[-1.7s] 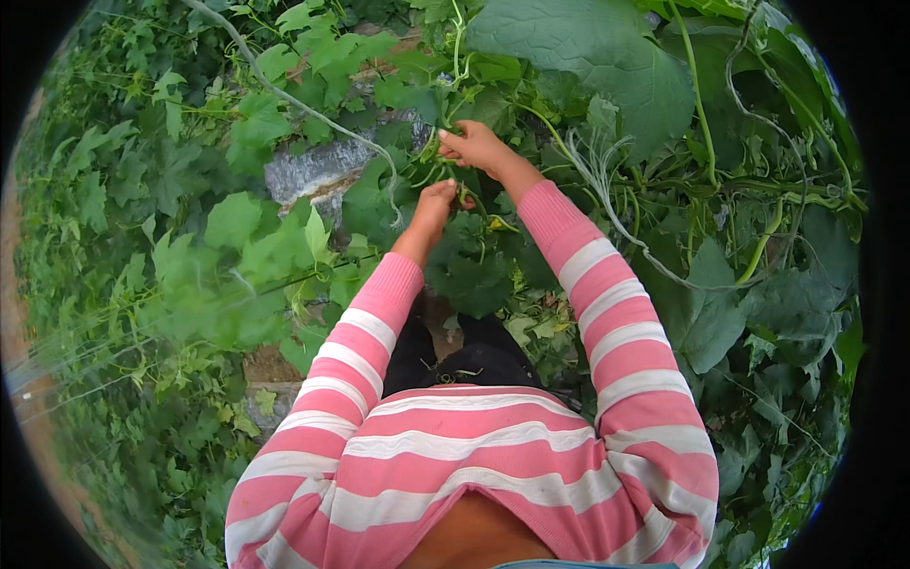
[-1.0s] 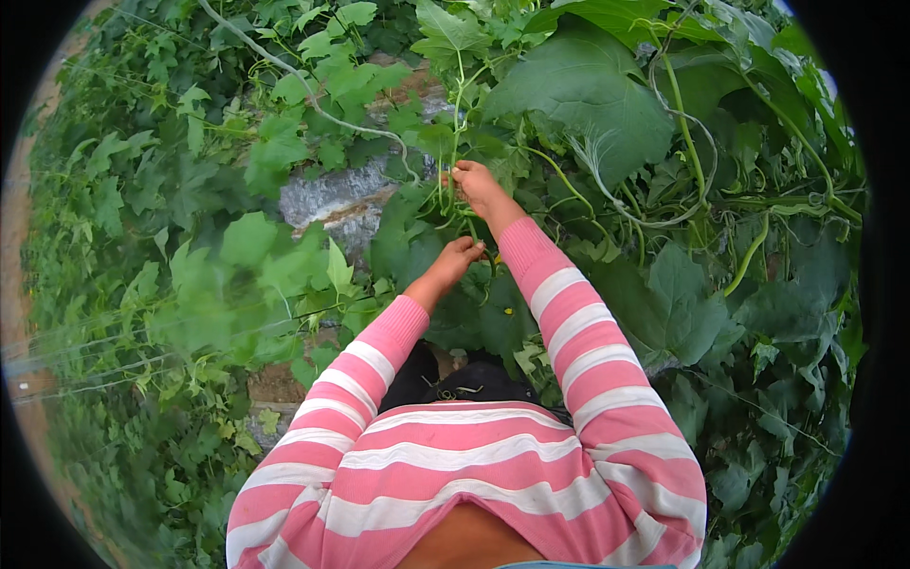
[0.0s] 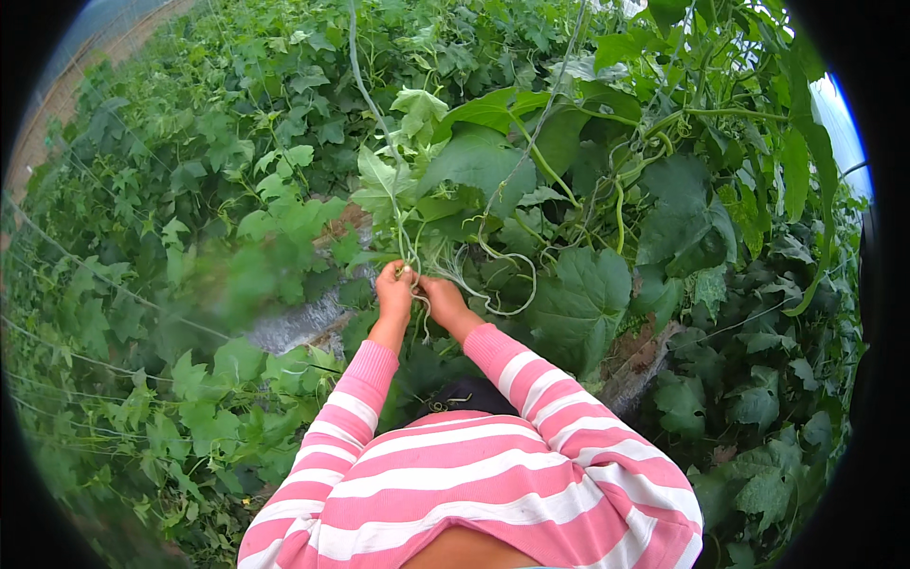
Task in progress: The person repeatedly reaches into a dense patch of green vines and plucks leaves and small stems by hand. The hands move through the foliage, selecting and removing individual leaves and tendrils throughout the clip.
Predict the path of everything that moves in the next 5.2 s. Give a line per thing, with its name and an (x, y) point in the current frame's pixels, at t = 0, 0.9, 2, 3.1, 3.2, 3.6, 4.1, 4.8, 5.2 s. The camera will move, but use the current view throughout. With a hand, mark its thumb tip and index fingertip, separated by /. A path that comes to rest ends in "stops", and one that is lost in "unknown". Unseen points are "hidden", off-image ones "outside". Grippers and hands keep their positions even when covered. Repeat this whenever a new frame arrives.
vine shoot with pale leaves: (398, 220) (399, 231) (390, 209) (390, 183) (390, 181) (379, 184) (394, 177) (399, 169) (395, 167)
thick grey support twine: (377, 121) (410, 176) (376, 156) (371, 145) (354, 125) stops
left hand: (407, 263)/(410, 262) (408, 270)/(411, 262) (399, 261)/(396, 256) (395, 221)/(384, 210) (396, 223)/(391, 217) (394, 217)/(400, 223) (401, 225)/(406, 230) (409, 223)/(410, 223) (399, 191)/(404, 177)
right hand: (418, 289)/(413, 283) (426, 292)/(427, 290) (403, 249)/(401, 235) (400, 261)/(400, 251) (400, 265)/(399, 254) (398, 219)/(395, 204) (408, 218)/(411, 211) (410, 187)/(405, 191) (406, 190)/(406, 200)

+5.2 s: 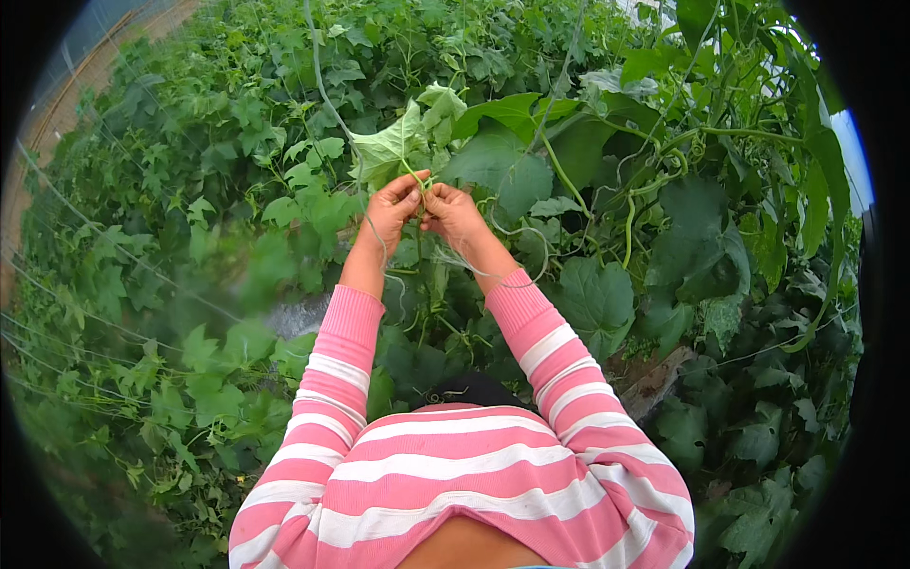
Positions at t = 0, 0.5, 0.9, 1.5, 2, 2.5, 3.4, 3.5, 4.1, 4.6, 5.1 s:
vine shoot with pale leaves: (417, 168) (412, 178) (426, 171) (420, 45) (386, 145) (366, 147) (349, 170) (348, 171) (372, 132) (416, 105) (405, 99)
left hand: (419, 191)/(424, 178) (411, 191)/(414, 188) (400, 193)/(395, 183) (413, 235)/(402, 223) (397, 183)/(397, 176) (375, 155)/(374, 153) (359, 169)/(356, 173) (358, 171)/(356, 175) (374, 140)/(373, 139) (415, 105)/(418, 110) (407, 112)/(408, 109)
right hand: (425, 191)/(425, 200) (422, 187)/(428, 192) (434, 179)/(433, 182) (423, 41)/(425, 42) (393, 162)/(391, 159) (398, 158)/(393, 152) (341, 95)/(363, 70) (325, 81)/(354, 57) (396, 124)/(392, 132) (421, 106)/(421, 105) (410, 106)/(412, 110)

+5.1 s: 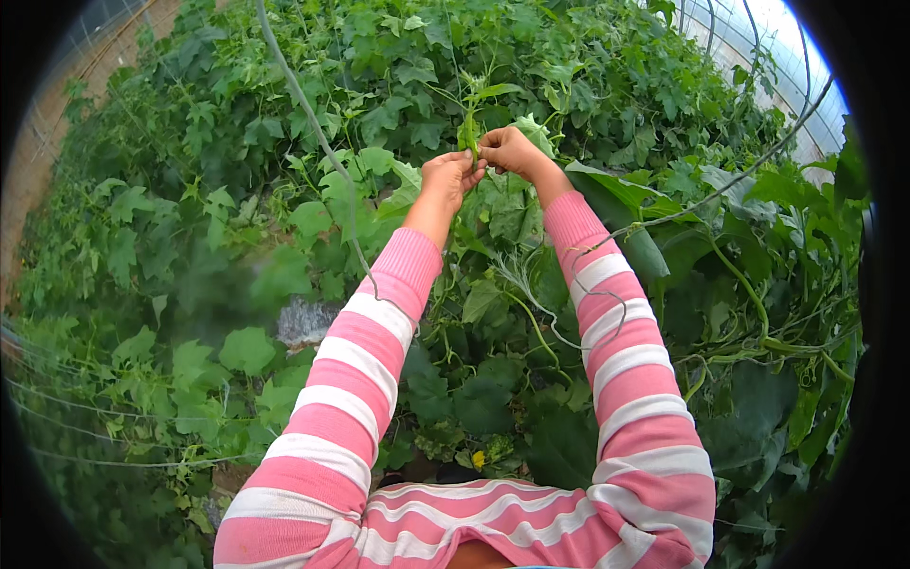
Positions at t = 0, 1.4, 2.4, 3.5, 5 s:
vine shoot with pale leaves: (472, 131) (476, 124) (426, 140) (359, 227) (359, 227)
leafy vine shoot with tendrils: hidden hidden hidden (471, 315) (462, 349)
left hand: (470, 153)/(472, 149) (455, 148)/(465, 143) (429, 150)/(432, 151) (463, 334)/(448, 324) (440, 356)/(449, 359)
right hand: (476, 148)/(477, 152) (464, 140)/(458, 138) (418, 126)/(419, 119) (471, 388)/(478, 387) (473, 431)/(460, 440)

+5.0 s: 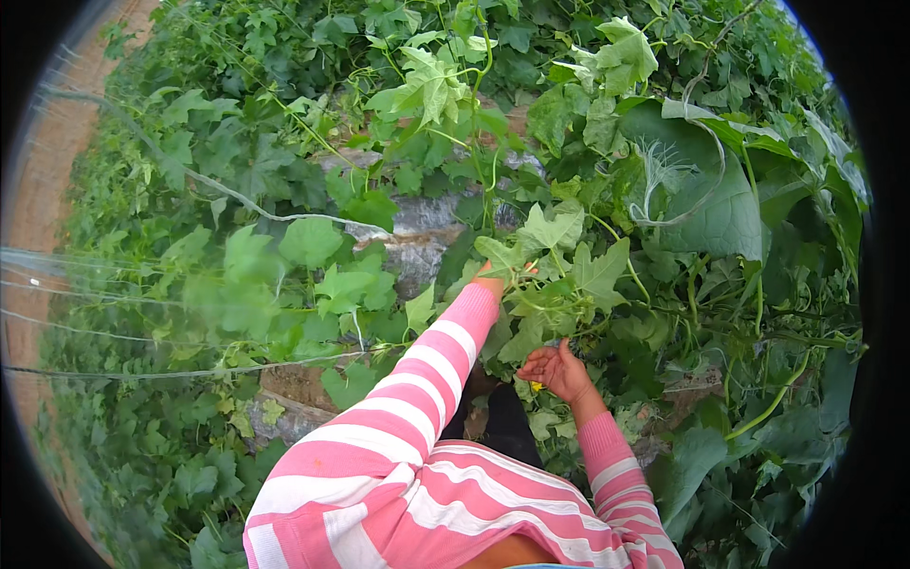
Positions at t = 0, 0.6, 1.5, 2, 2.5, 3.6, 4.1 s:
leafy vine shoot with tendrils: (547, 256) (548, 275) (543, 263) (578, 276) (549, 269) (541, 294) (534, 292)
left hand: (524, 261)/(532, 265) (522, 270)/(536, 270) (502, 257)/(506, 255) (569, 317)/(574, 306) (544, 303)/(551, 293) (531, 314)/(540, 305) (527, 316)/(520, 309)
right hand: (552, 348)/(536, 356) (543, 327)/(550, 312) (557, 304)/(567, 292) (592, 289)/(589, 294) (556, 296)/(555, 294) (555, 316)/(547, 312) (544, 312)/(537, 312)

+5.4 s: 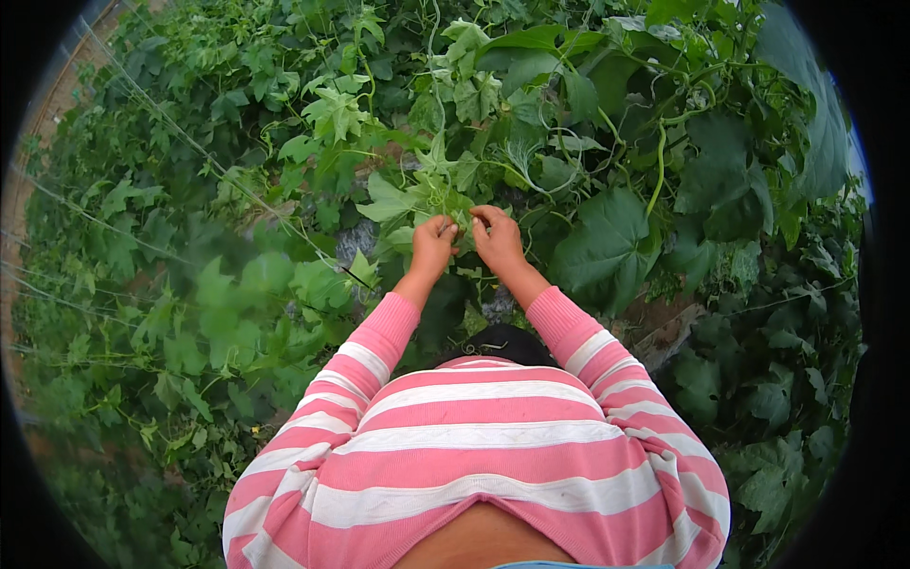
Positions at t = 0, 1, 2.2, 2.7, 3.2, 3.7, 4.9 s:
leafy vine shoot with tendrils: (444, 199) (450, 213) (448, 201) (435, 189) (462, 172) (438, 158) (438, 153)
pale wavy support twine: (435, 78) (435, 78) (435, 78) (468, 112) (451, 89) (416, 66) (414, 63)
left hand: (456, 225)/(458, 226) (458, 236)/(457, 236) (456, 231)/(455, 226) (439, 219)/(442, 210) (453, 199)/(453, 192) (425, 191)/(431, 189) (421, 180)/(426, 171)
right hand: (474, 225)/(472, 212) (468, 238)/(468, 232) (465, 236)/(462, 231) (467, 203)/(453, 214) (461, 212)/(461, 225) (441, 181)/(442, 181) (431, 176)/(425, 170)

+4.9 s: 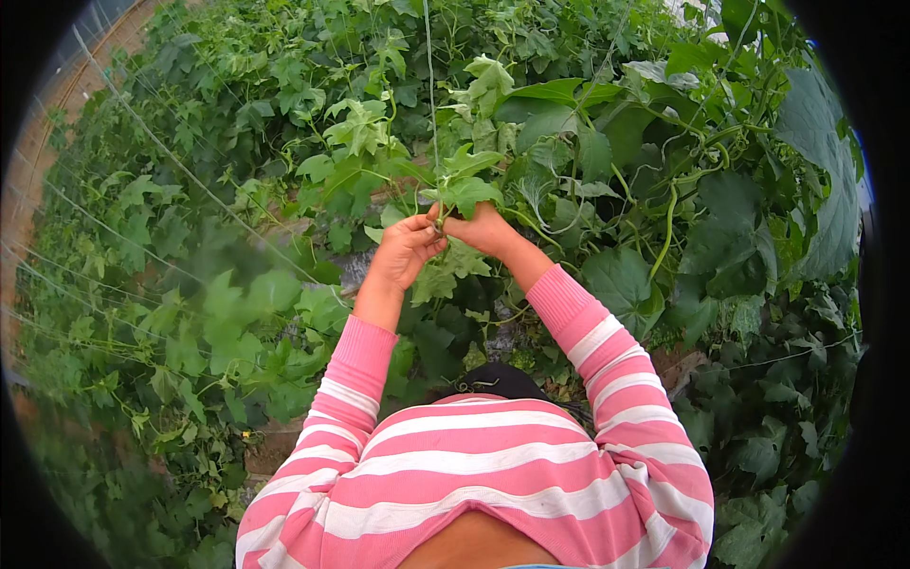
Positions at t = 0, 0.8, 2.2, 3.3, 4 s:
leafy vine shoot with tendrils: (449, 196) (433, 216) (452, 234) (452, 234) hidden
pale wavy support twine: (432, 107) (433, 111) (349, 35) hidden hidden
curled twine with frayed end: hidden hidden (608, 190) (732, 222) (701, 180)
thick vine with large dark leaves: (711, 149) (711, 149) (711, 149) (674, 183) (667, 129)
left hand: (430, 223)/(436, 214) (442, 232)/(449, 226) (415, 245)/(417, 231) (648, 143)/(639, 139) (641, 101)/(641, 110)
right hand: (440, 220)/(435, 213) (444, 226)/(437, 218) (615, 179)/(612, 177) (718, 145)/(720, 156) (728, 148)/(733, 143)

